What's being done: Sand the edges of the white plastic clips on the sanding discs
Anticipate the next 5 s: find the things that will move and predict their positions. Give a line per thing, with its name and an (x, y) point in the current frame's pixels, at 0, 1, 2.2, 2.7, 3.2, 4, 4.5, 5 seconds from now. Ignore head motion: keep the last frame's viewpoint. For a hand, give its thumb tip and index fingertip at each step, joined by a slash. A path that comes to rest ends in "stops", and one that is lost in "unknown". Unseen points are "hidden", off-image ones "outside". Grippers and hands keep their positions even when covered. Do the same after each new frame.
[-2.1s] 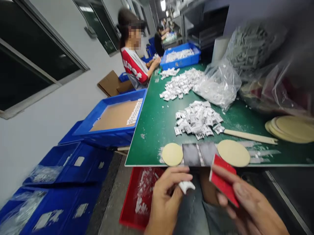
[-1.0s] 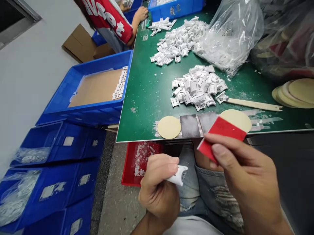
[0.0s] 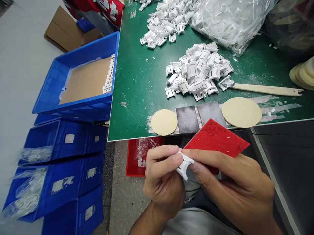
red sanding pad: (215, 144) (197, 125) hidden hidden (236, 187) (230, 164) outside (204, 138)
white plastic clip: hidden hidden hidden (173, 47) (182, 156) (139, 158) (159, 166) (181, 174)
left hand: (187, 159)/(180, 159) (179, 161)/(177, 176) (193, 40)/(189, 40) (179, 49)/(173, 40) (182, 152)/(148, 148) (151, 168)/(127, 165) unknown
right hand: (190, 165)/(185, 157) (189, 139)/(182, 125) unknown

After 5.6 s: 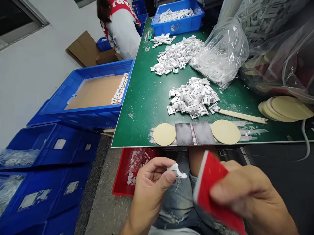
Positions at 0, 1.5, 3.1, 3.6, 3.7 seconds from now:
red sanding pad: (218, 193) (206, 140) (227, 178) (216, 172) (242, 144)
white plastic clip: (178, 172) hidden (189, 165) (199, 181) (203, 175)
right hand: (216, 190)/(201, 187) (197, 161)/(192, 143) (236, 171)/(218, 163) (227, 174)/(219, 152) (229, 156)/(224, 137)

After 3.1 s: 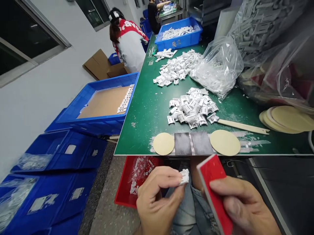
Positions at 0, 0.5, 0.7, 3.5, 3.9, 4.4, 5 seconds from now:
red sanding pad: (216, 193) (209, 186) (235, 157) hidden (185, 180) (207, 157) (208, 163)
white plastic clip: (184, 177) (192, 194) (196, 188) hidden hidden hidden hidden
white plastic clip: hidden hidden hidden (178, 183) (166, 183) (161, 171) (165, 162)
left hand: (182, 181)/(183, 184) (197, 189)/(202, 184) (196, 188)/(200, 185) (168, 171)/(170, 181) (167, 171)/(168, 185) (163, 162)/(170, 168) (168, 162)/(170, 156)
right hand: (225, 186)/(208, 176) (219, 189)/(212, 165) (223, 170)/(219, 150) unknown

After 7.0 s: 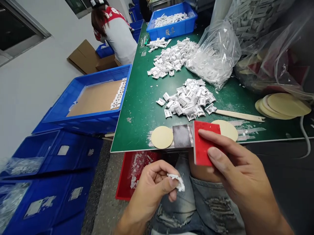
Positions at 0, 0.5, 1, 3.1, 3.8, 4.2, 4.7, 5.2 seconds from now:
red sanding pad: (207, 144) (210, 182) (190, 182) (186, 192) (195, 167) (195, 174) (201, 166) (197, 163)
white plastic clip: (177, 182) (177, 179) (174, 182) (167, 193) (166, 178) (169, 177) (175, 185) (176, 181)
left hand: (179, 180)/(176, 178) (174, 179)/(176, 175) (174, 176)/(177, 172) (175, 187)/(164, 190) (169, 175)/(163, 182) (174, 174)/(168, 181) (175, 183)/(172, 189) (175, 183)/(171, 190)
right hand: (206, 145)/(198, 132) (211, 186)/(189, 168) (197, 202)/(184, 193) (194, 187)/(186, 171) (192, 173)/(192, 157) (191, 181)/(187, 166) (192, 172)/(189, 160) (192, 170)/(191, 156)

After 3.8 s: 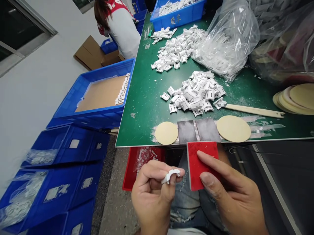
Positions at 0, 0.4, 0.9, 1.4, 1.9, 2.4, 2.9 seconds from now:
red sanding pad: (203, 165) (204, 173) (210, 164) (206, 161) (209, 165) (208, 173) (180, 203)
white plastic clip: (171, 176) (174, 174) (180, 183) (181, 179) (179, 174) (178, 174) (185, 170)
left hand: (174, 172)/(168, 179) (180, 172)/(173, 179) (181, 181)/(177, 187) (181, 181)/(176, 188) (179, 176)/(170, 163) (179, 174)/(181, 164) (180, 172)/(179, 173)
right hand: (199, 171)/(200, 154) (199, 180)/(194, 164) (200, 171)/(197, 157) (200, 168)/(199, 153) (205, 172)/(204, 155) (212, 176)/(209, 159) (193, 215)/(180, 188)

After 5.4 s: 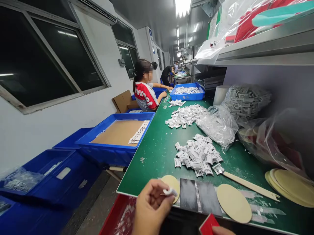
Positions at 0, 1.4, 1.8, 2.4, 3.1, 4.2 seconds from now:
red sanding pad: hidden outside (200, 230) (216, 207) outside outside
white plastic clip: (170, 192) hidden hidden outside hidden hidden
left hand: (173, 192)/(164, 188) outside unknown

